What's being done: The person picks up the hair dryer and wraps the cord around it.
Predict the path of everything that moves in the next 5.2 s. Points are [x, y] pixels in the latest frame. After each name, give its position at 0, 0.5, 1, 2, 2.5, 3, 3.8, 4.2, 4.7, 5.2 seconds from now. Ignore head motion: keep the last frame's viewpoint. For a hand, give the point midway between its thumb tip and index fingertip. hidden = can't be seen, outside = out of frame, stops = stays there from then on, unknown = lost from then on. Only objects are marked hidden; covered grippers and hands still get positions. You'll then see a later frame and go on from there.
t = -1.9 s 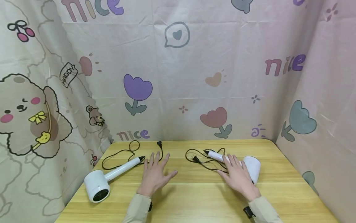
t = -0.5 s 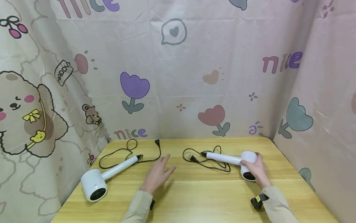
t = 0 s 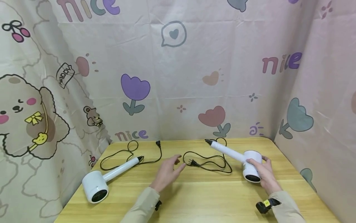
white hair dryer with black cord: [240, 159] [233, 154] [232, 156] [233, 143] [234, 146] [232, 151] [232, 145] [234, 143] [233, 144] [229, 148]
left hand: [180, 161] [190, 147] [197, 144] [198, 148] [198, 153] [198, 149] [196, 150] [199, 154] [194, 148] [190, 146]
right hand: [253, 159] [241, 154] [239, 152] [244, 137] [241, 139] [239, 144] [238, 144] [243, 139] [242, 135] [237, 139]

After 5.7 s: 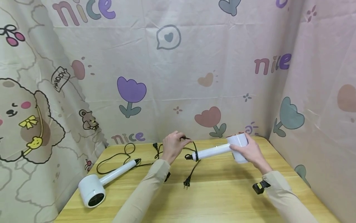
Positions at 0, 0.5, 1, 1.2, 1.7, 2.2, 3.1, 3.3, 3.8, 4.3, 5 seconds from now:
white hair dryer with black cord: [227, 149] [230, 149] [233, 146] [233, 146] [233, 145] [231, 145] [229, 148] [231, 149] [234, 148] [233, 146] [233, 144]
left hand: [186, 141] [184, 141] [192, 153] [196, 155] [199, 155] [194, 148] [190, 140] [190, 141] [191, 149] [197, 153] [195, 154]
right hand: [233, 141] [237, 143] [240, 145] [240, 146] [241, 142] [239, 138] [235, 142] [236, 142] [240, 146] [239, 145] [242, 138]

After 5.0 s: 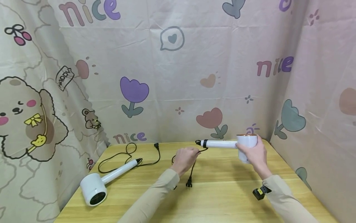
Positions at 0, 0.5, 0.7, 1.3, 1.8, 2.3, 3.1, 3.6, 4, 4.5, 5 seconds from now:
white hair dryer with black cord: [234, 145] [230, 148] [227, 150] [230, 153] [235, 154] [235, 153] [239, 145] [240, 144] [237, 147] [233, 152] [232, 155]
left hand: [196, 155] [194, 146] [192, 146] [189, 142] [185, 139] [188, 147] [197, 155] [200, 152] [200, 150] [193, 141] [191, 138]
right hand: [244, 140] [239, 140] [234, 141] [236, 144] [241, 148] [241, 149] [245, 145] [248, 142] [245, 144] [241, 145] [238, 148]

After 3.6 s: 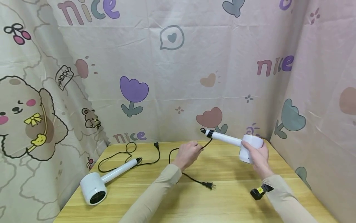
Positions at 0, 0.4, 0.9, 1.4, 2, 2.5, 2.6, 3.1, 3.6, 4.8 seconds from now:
white hair dryer with black cord: [240, 143] [237, 147] [233, 151] [231, 154] [234, 154] [237, 146] [238, 146] [239, 145] [238, 147] [230, 158]
left hand: [199, 152] [199, 149] [193, 140] [191, 137] [192, 143] [195, 149] [196, 151] [201, 152] [203, 151] [193, 141]
right hand: [248, 141] [245, 143] [241, 144] [238, 148] [241, 150] [246, 146] [246, 146] [247, 146] [248, 146] [237, 152]

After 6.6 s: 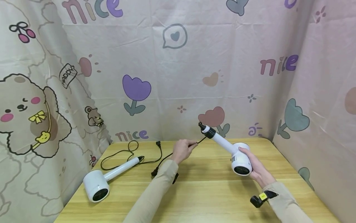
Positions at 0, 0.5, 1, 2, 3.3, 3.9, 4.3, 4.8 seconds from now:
left hand: [195, 145] [201, 146] [203, 148] [198, 147] [197, 150] [202, 152] [202, 152] [199, 151]
right hand: [238, 150] [241, 149] [246, 148] [238, 147] [239, 147] [243, 148] [245, 146] [241, 145]

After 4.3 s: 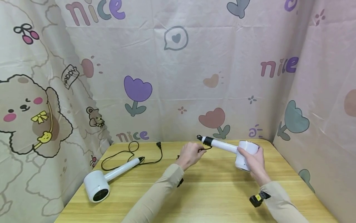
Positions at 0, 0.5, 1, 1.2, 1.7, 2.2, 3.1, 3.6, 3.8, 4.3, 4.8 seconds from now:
white hair dryer with black cord: [235, 150] [233, 152] [231, 157] [230, 160] [233, 162] [233, 159] [233, 154] [230, 156] [230, 159] [234, 165] [238, 167]
left hand: [203, 153] [200, 151] [196, 148] [196, 147] [197, 144] [201, 149] [204, 155] [205, 152] [206, 155] [211, 160] [214, 164]
right hand: [246, 147] [242, 147] [239, 149] [236, 153] [239, 158] [238, 158] [239, 153] [241, 153] [240, 155] [242, 160] [243, 164]

